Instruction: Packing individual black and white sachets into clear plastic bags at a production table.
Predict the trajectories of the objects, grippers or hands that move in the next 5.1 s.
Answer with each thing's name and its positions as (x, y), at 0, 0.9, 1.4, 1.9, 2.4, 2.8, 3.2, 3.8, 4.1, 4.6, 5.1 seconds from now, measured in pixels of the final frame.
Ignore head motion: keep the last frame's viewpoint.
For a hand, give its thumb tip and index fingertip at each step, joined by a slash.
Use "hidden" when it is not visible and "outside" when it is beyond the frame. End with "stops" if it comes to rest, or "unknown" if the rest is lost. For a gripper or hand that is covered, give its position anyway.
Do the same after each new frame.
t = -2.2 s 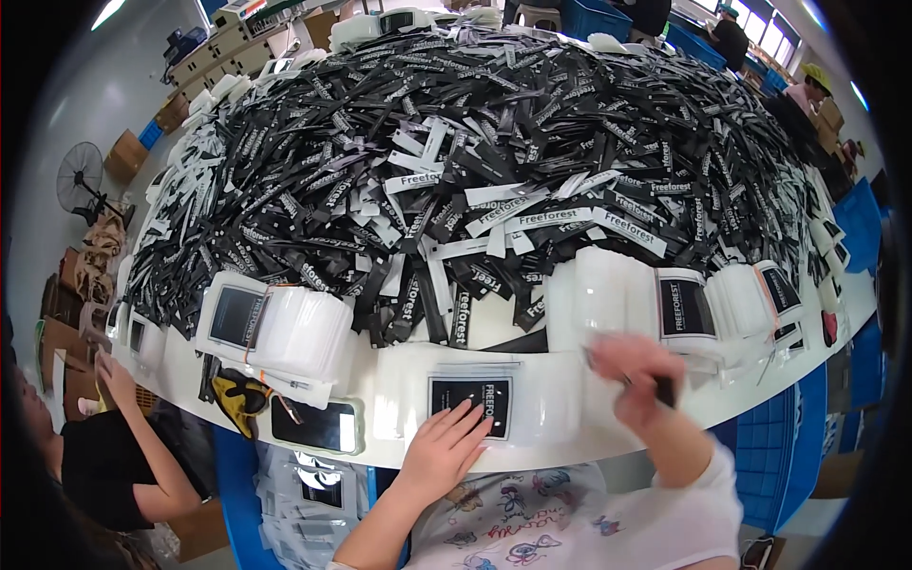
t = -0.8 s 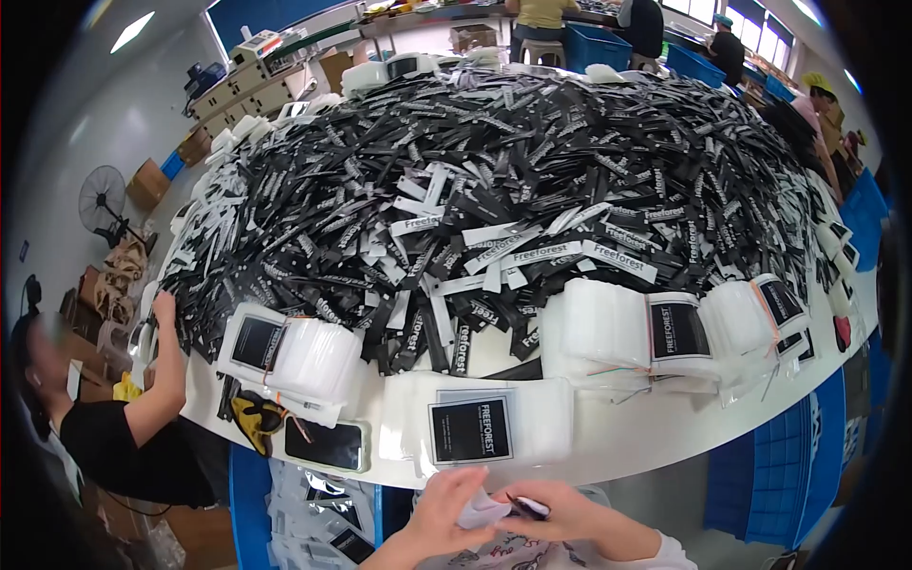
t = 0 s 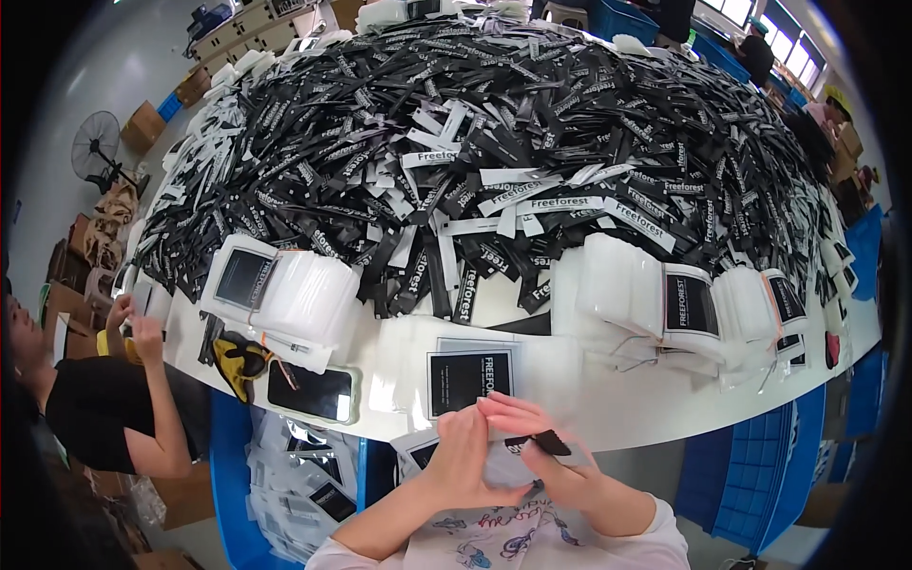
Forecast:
clear plastic bag with black label: (463, 453) (466, 458) (473, 459) (475, 463) (489, 464) (472, 475) (467, 470) (476, 467) (454, 476) hidden hidden
bunch of black and white sachets: (542, 443) (560, 433) (539, 438) hidden hidden hidden hidden hidden hidden hidden hidden
left hand: (523, 487)/(495, 408) (519, 496)/(488, 404) (524, 499)/(482, 399) (497, 476)/(456, 378) (496, 467)/(487, 411) (461, 453)/(469, 444) (444, 441)/(451, 439) (465, 448)/(469, 434) (446, 470)/(449, 454) (414, 487)/(411, 446) (493, 430)/(513, 393)
right hand: (533, 438)/(496, 414) (517, 473)/(558, 409) (525, 455)/(554, 410) (521, 473)/(514, 458) (529, 440)/(533, 420) (498, 451)/(502, 438) (474, 459)/(491, 451) (506, 438)/(521, 435) (466, 457)/(468, 442) (511, 230)/(502, 225) (456, 201)/(453, 184)

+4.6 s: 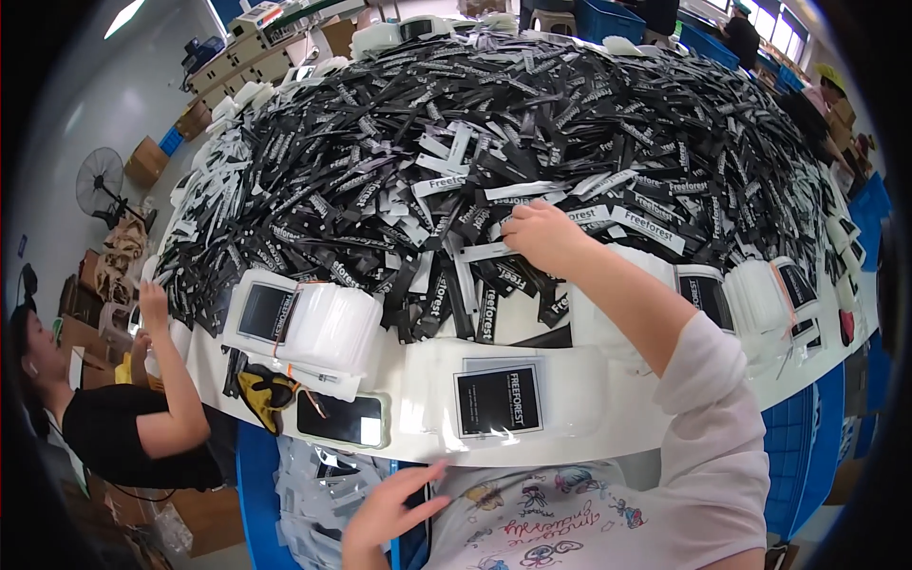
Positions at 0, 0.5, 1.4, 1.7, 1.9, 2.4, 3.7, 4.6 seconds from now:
clear plastic bag with black label: (504, 400) (504, 400) (516, 440) (502, 458) (525, 491) (500, 465) (533, 469) (359, 481)
bunch of black and white sachets: hidden (465, 214) (610, 439) (588, 466) (576, 482) (649, 438) hidden hidden
left hand: (446, 505)/(440, 466) (520, 445)/(537, 408) (554, 486)/(573, 454) (550, 490)/(552, 437) (551, 501)/(563, 450) (538, 487)/(531, 428) (537, 478)/(525, 423) (352, 514)/(334, 490)
right hand: (523, 248)/(514, 244) (467, 225)/(463, 208) (578, 452)/(592, 446) (545, 470)/(557, 452) (541, 493)/(546, 478) (603, 455)/(603, 442) (564, 445)/(579, 417) (516, 323)/(506, 312)

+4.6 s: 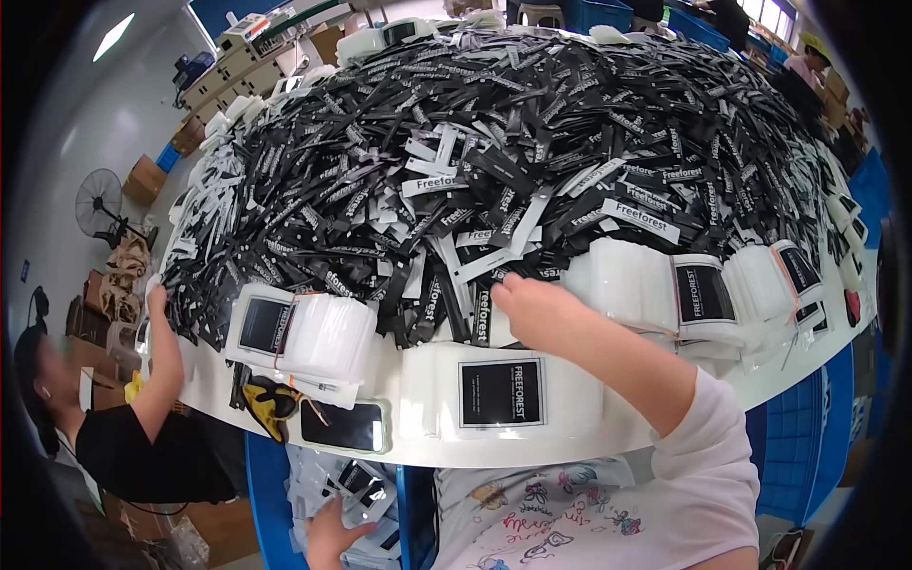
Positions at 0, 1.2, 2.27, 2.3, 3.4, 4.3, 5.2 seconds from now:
clear plastic bag with black label: (506, 393) (506, 397) (508, 476) (508, 473) (503, 463) (519, 454) hidden
bunch of black and white sachets: hidden (669, 403) (570, 472) (567, 472) hidden hidden hidden
left hand: (362, 515)/(345, 493) (508, 436)/(510, 428) (530, 493)/(524, 424) (527, 485)/(515, 417) (556, 493)/(533, 417) (529, 462)/(487, 387) (395, 512)/(384, 477)
right hand: (516, 320)/(506, 310) (649, 393)/(645, 402) (534, 487)/(543, 467) (531, 486)/(543, 466) (548, 490)/(549, 473) (552, 454)/(549, 438) (518, 255)/(497, 246)

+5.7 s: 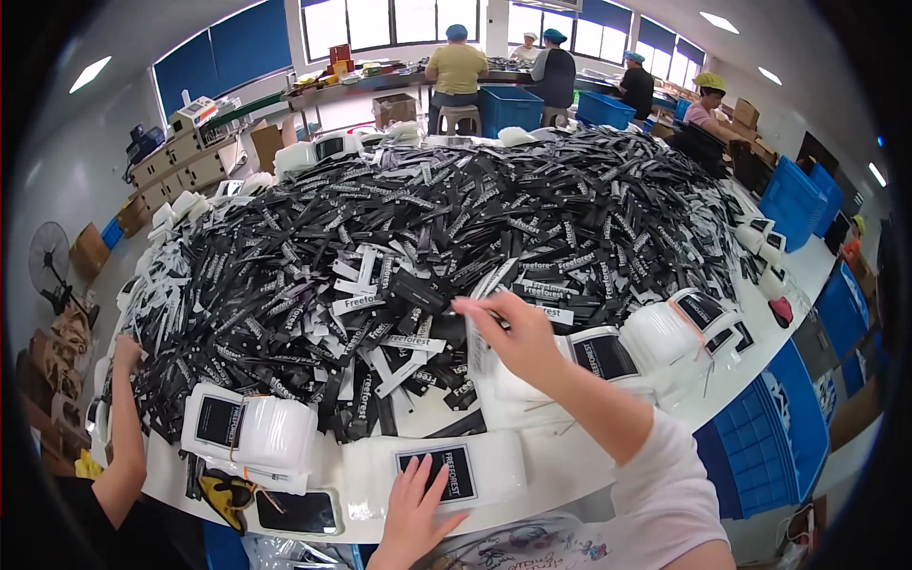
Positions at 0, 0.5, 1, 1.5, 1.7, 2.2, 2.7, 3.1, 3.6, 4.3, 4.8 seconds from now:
clear plastic bag with black label: (440, 475) (440, 475) (439, 475) (463, 497) (437, 516) (452, 535) (444, 525) (454, 526) (450, 522) (466, 516) (448, 543)
bunch of black and white sachets: (484, 328) (575, 454) (571, 466) (550, 489) (516, 517) (507, 527) (507, 530) (532, 497) (521, 492) hidden hidden
left hand: (464, 507)/(444, 473) (480, 514)/(470, 478) (451, 507)/(453, 492) (515, 539)/(495, 495) (509, 542)/(488, 490) (486, 551)/(480, 505) (498, 534)/(460, 485) (509, 547)/(452, 486) (511, 541)/(461, 475) (477, 530)/(435, 467) (446, 529)/(448, 522)
right hand: (472, 316)/(470, 314) (553, 448)/(561, 443) (551, 460)/(555, 465) (520, 497)/(532, 484) (492, 528)/(490, 511) (487, 548)/(493, 528) (501, 535)/(465, 515) (514, 490)/(475, 483) (492, 511)/(485, 464) (498, 523)/(498, 511) (472, 521)/(468, 512)

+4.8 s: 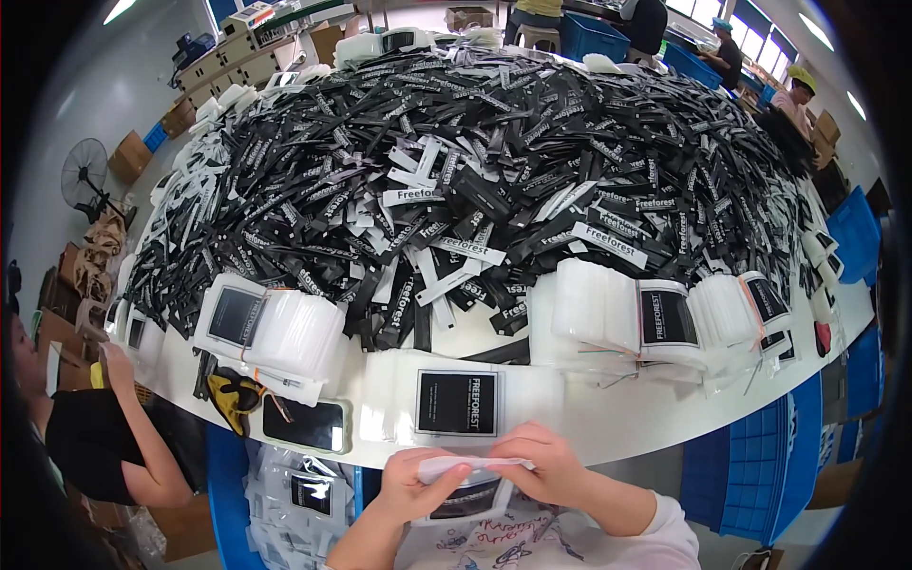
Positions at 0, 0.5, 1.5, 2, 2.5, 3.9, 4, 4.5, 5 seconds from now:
clear plastic bag with black label: (463, 403) (463, 403) (463, 403) (463, 403) (468, 396) (476, 485) (476, 479) (469, 461) (466, 466)
bunch of black and white sachets: hidden hidden hidden hidden (629, 424) (537, 477) (554, 472) (570, 450) (516, 461)
left hand: (464, 469)/(468, 462) (367, 521)/(355, 473) (491, 444)/(489, 404) (489, 444)/(492, 408) (467, 439)/(490, 409) (508, 499)/(517, 462) (504, 493)/(507, 443) (525, 495)/(495, 421) (517, 491)/(467, 409)
right hand: (494, 466)/(493, 455) (485, 238)/(481, 235) (424, 288)/(429, 279) (436, 312)/(436, 301) (625, 422)/(622, 417) (513, 490)/(521, 472) (537, 478)/(545, 463) (581, 433)/(531, 421) (540, 456)/(551, 408)

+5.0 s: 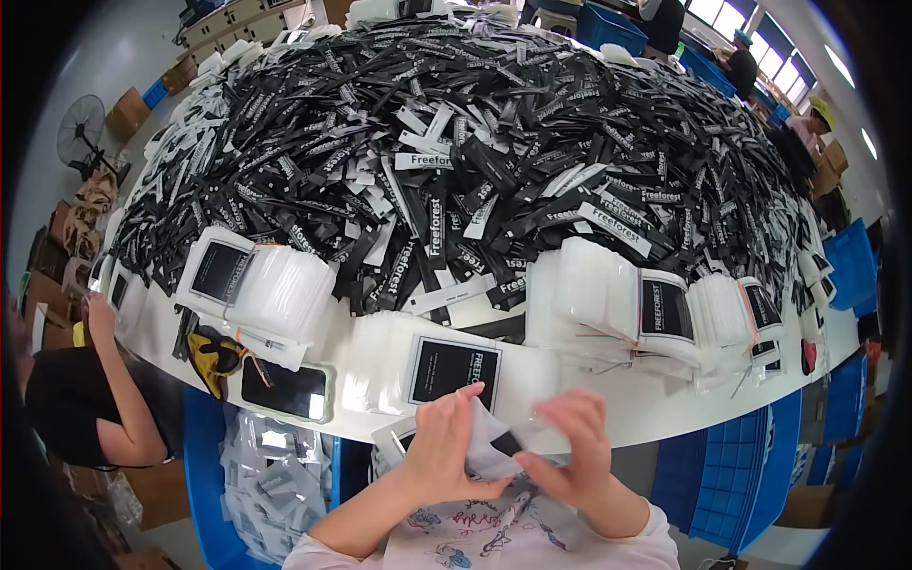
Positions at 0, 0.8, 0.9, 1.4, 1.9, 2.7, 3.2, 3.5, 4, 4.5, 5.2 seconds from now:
clear plastic bag with black label: (453, 445) (466, 454) (458, 460) (285, 486) hidden hidden hidden hidden hidden hidden hidden
clear plastic bag with black label: (460, 373) (460, 373) (460, 373) (460, 373) (460, 373) (472, 383) (454, 431) (448, 428) (464, 459) (454, 446) (466, 450)
bunch of black and white sachets: hidden hidden hidden hidden (545, 197) (616, 394) (540, 446) (538, 450) (523, 459) (557, 480) hidden
left hand: (502, 474)/(460, 383) (470, 452)/(473, 428) (465, 450)/(468, 436) (310, 483)/(303, 465) (406, 458)/(408, 421) (483, 442)/(493, 422) (516, 479)/(525, 408) (502, 463)/(520, 410) (485, 482)/(495, 412) (504, 474)/(493, 404) (505, 488)/(511, 415)
right hand: (533, 439)/(550, 389) (493, 452)/(499, 437) (486, 446)/(493, 436) (483, 273)/(460, 246) (547, 191)/(543, 177) (592, 392)/(586, 409) (514, 455)/(522, 433) (498, 454)/(506, 432) (483, 466)/(504, 457) (533, 463)/(507, 457) (508, 481)/(507, 464)

